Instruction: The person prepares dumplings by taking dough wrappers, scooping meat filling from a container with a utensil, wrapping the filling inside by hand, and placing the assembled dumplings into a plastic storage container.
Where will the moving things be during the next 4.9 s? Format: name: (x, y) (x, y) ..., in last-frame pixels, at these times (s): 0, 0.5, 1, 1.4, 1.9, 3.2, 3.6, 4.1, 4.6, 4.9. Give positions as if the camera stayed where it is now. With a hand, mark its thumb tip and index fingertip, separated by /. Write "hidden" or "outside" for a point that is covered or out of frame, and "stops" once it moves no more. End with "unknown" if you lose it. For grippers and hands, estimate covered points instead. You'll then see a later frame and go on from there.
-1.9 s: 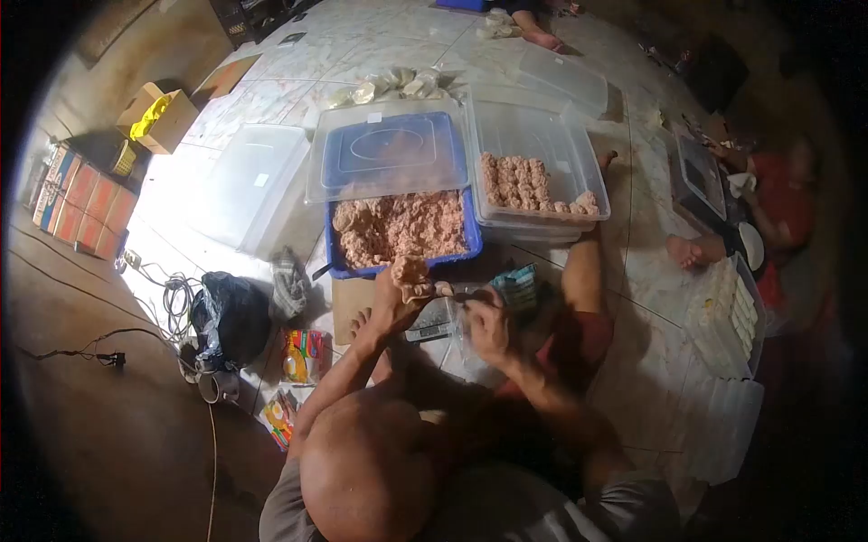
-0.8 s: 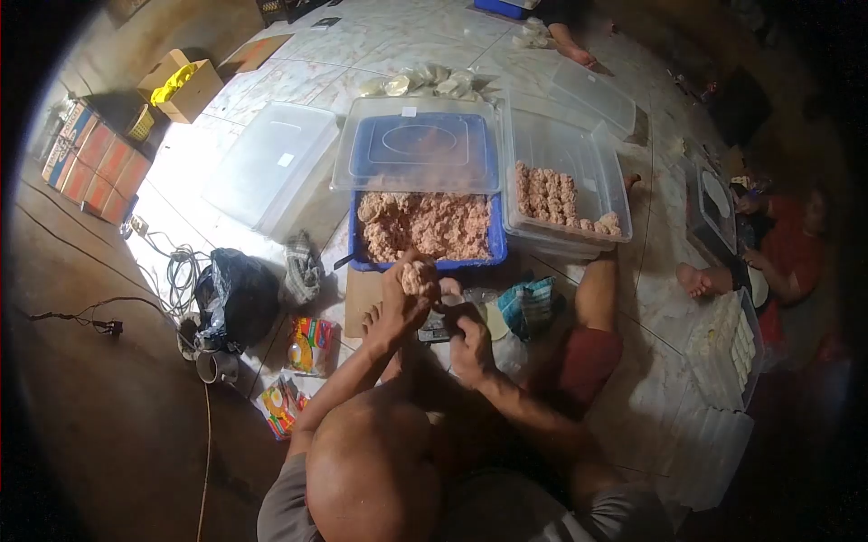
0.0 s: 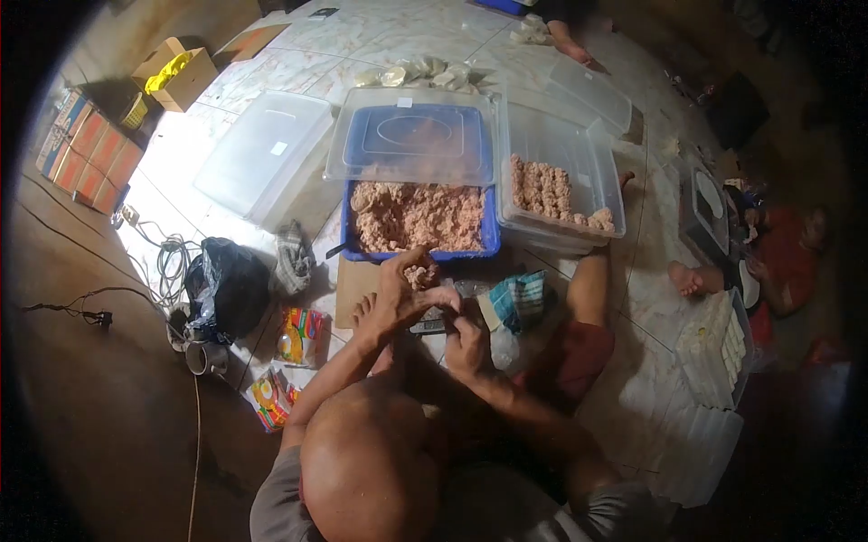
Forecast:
metal fork: (445, 310) (475, 276) (461, 287) (481, 272) (493, 261) (448, 223) stops
meat dumpling: (420, 275) (405, 283) (427, 278) (430, 269) (428, 261) (479, 249) (618, 181) (602, 204) stops
left hand: (457, 294)/(429, 267) (432, 298)/(423, 274) (433, 292)/(426, 262) (444, 302)/(438, 276) (439, 273)/(429, 252) (435, 268)/(429, 235) (484, 344)/(478, 339) (480, 342)/(473, 334) (429, 289)/(426, 281) (466, 310)/(452, 299)
right hand: (451, 322)/(448, 320) (483, 297)/(475, 288) (477, 301)/(468, 296) (488, 290)/(483, 288) (501, 278)/(496, 273) (479, 253)/(490, 215) (610, 188)/(614, 177) (604, 197)/(594, 192) (601, 206)/(596, 209) (526, 303)/(528, 284)

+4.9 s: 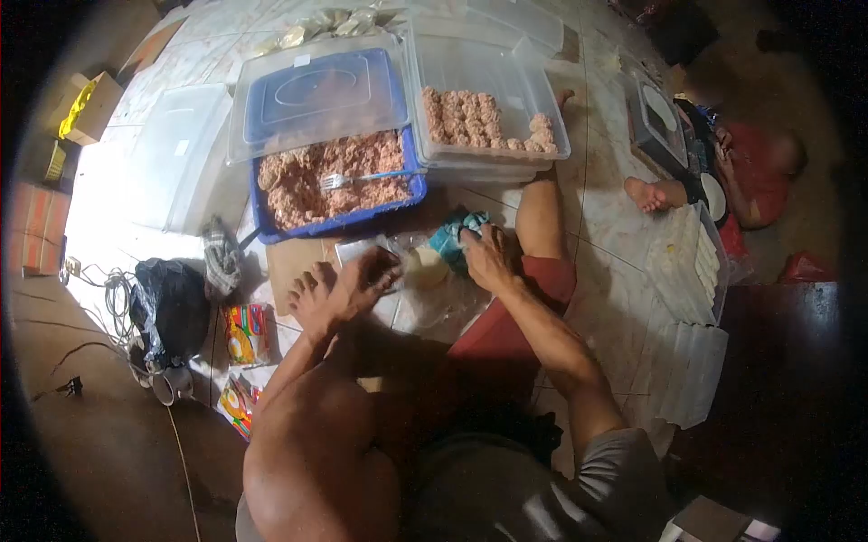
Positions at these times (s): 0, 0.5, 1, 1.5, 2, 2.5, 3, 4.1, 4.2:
metal fork: (364, 178) (364, 178) (364, 178) (364, 178) (347, 178) (296, 121) (354, 106) (364, 247) (365, 245)
teal striped cloth: (458, 238) (352, 208) (390, 144) (464, 233) (476, 236) stops
meat dumpling: hidden hidden hidden hidden hidden hidden (388, 277) (318, 235) (315, 239)
left hand: (397, 272)/(381, 262) (395, 251)/(413, 172) (368, 179)/(403, 160) (431, 284)/(435, 269) (428, 279)/(438, 272) (429, 268)/(418, 263) (405, 276)/(405, 276) (252, 221)/(315, 188) (248, 223)/(305, 190)
right hand: (470, 245)/(469, 224) (370, 224)/(369, 179) (399, 140)/(424, 136) (473, 212)/(482, 207) (366, 172)/(367, 174) (276, 150)/(278, 150) (322, 137)/(317, 141) (398, 257)/(386, 251) (405, 253)/(395, 248)

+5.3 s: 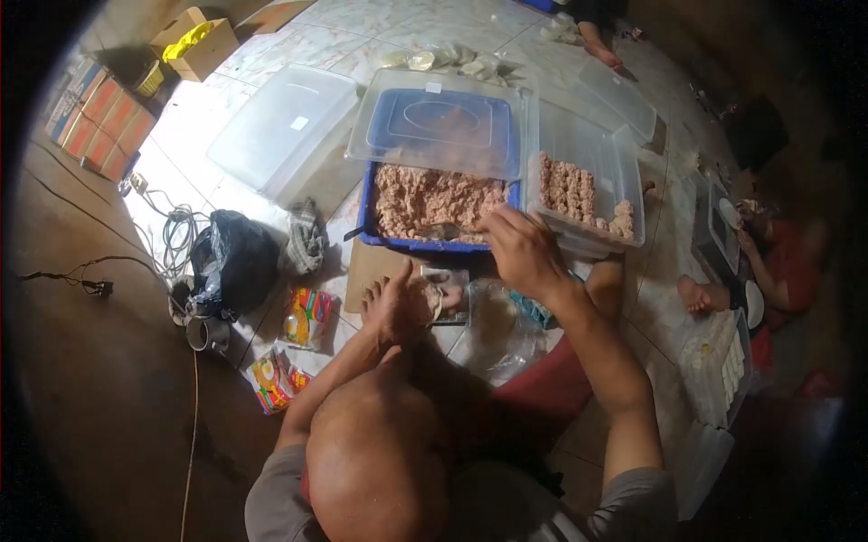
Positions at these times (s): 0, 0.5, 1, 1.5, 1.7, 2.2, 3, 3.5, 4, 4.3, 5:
metal fork: (464, 230) (503, 225) (493, 261) (477, 266) (466, 260) (494, 280) (473, 295) (473, 296) (511, 275) (501, 277) (502, 295)
meat dumpling: (431, 294) (421, 301) (459, 279) (457, 305) (441, 294) (434, 261) (445, 259) (446, 254) (430, 263) (434, 265) (448, 256)
left hand: (406, 261)/(445, 277) (396, 262)/(438, 282) (418, 229)/(477, 255) (457, 265)/(478, 265) (454, 305)/(467, 285) (463, 271)/(449, 255) (474, 277)/(457, 251) (477, 276)/(453, 247) (460, 281)/(448, 257) (460, 287)/(454, 264) (461, 269)/(449, 246)
right hand: (493, 234)/(488, 231) (529, 216)/(521, 217) (530, 270)/(521, 266) (478, 301)/(472, 285) (479, 281)/(475, 274) (513, 294)/(508, 287) (488, 310)/(482, 303) (482, 306)/(479, 297) (524, 302)/(523, 295) (515, 303)/(513, 296) (525, 314)/(523, 307)

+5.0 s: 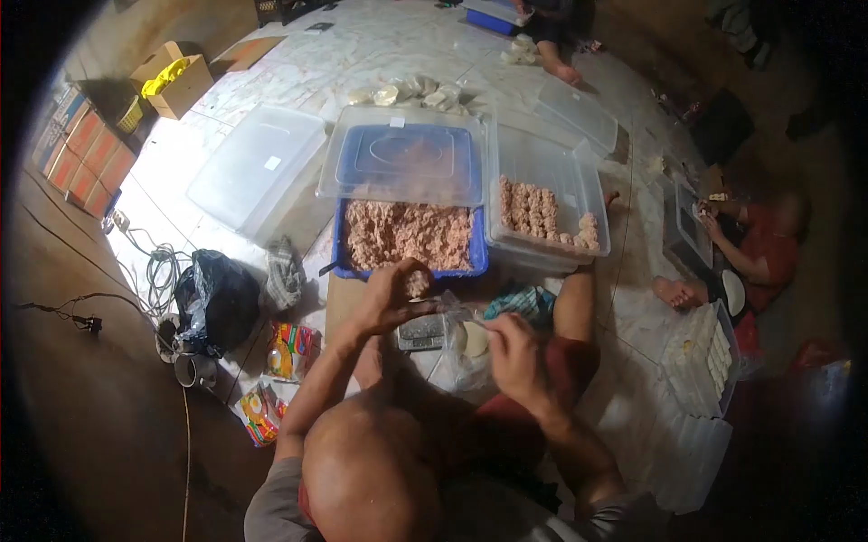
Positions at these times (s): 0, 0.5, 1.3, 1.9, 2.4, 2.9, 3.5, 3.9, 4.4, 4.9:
metal fork: (471, 316) (451, 322) (451, 327) (469, 310) (464, 309) (468, 309) (462, 247) stops
meat dumpling: (416, 283) (425, 306) (424, 310) (423, 301) (428, 305) (422, 300) (447, 286) (598, 193) (582, 208) (584, 209)
left hand: (430, 294)/(417, 274) (434, 316)/(428, 293) (441, 321)/(434, 302) (434, 330)/(436, 299) (443, 328)/(443, 306) (438, 315)/(430, 293) (440, 306)/(440, 270) (460, 377)/(476, 357) (446, 367)/(470, 343) (455, 355)/(468, 342)
right hand: (492, 331)/(491, 325) (479, 333)/(474, 330) (474, 340)/(473, 336) (491, 332)/(488, 328) (482, 332)/(480, 328) (489, 328)/(488, 325) (455, 294)/(461, 263) (596, 195)/(595, 182) (577, 203)/(572, 199) (576, 202)/(577, 202)

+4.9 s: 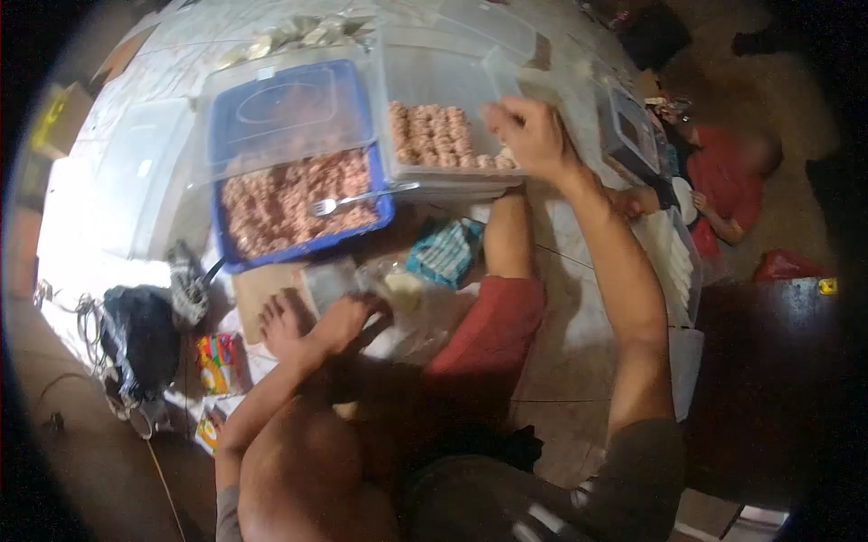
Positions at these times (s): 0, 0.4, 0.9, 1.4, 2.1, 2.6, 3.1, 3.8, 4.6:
metal fork: (355, 199) (339, 203) (379, 145) (350, 157) (328, 238) (400, 259) (367, 260) (375, 268) (358, 267)
meat dumpling: hidden hidden (354, 303) (336, 312) (297, 238) (289, 303) (302, 319) (350, 338) (302, 277)
left hand: (379, 327)/(390, 308) (384, 308)/(386, 297) (360, 309)/(359, 295) (342, 311)/(346, 303) (225, 224)/(301, 196) (259, 270)/(291, 268) (283, 290)/(309, 290) (326, 317)/(310, 308) (234, 242)/(316, 234)
right hand: (489, 117)/(490, 117) (346, 186)/(340, 188) (355, 169)/(361, 169) (365, 188)/(371, 188) (352, 259)/(334, 241) (421, 269)/(410, 260) (378, 257)/(373, 254) (398, 280)/(393, 274) (383, 281)/(377, 271)

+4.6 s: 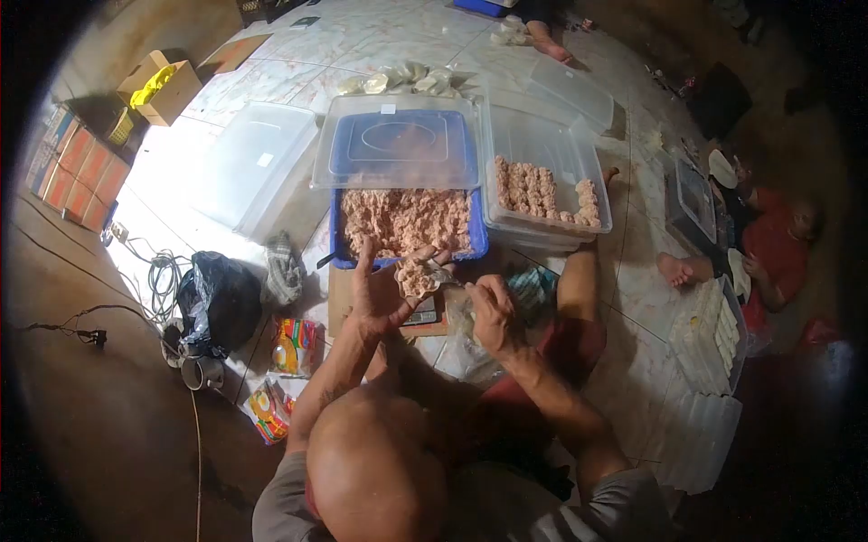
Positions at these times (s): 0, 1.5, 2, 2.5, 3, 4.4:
metal fork: (456, 283) (479, 260) (489, 281) (481, 297) (478, 291) (474, 291)
left hand: (368, 234)/(433, 246) (433, 295)/(435, 275) (451, 273)/(432, 259) (445, 280)/(436, 262) (454, 278)/(432, 256) (450, 292)/(431, 262)
right hand: (477, 295)/(474, 286) (489, 270)/(482, 260) (492, 296)/(490, 292) (489, 305)/(486, 303) (484, 315)/(479, 311) (488, 314)/(483, 302)

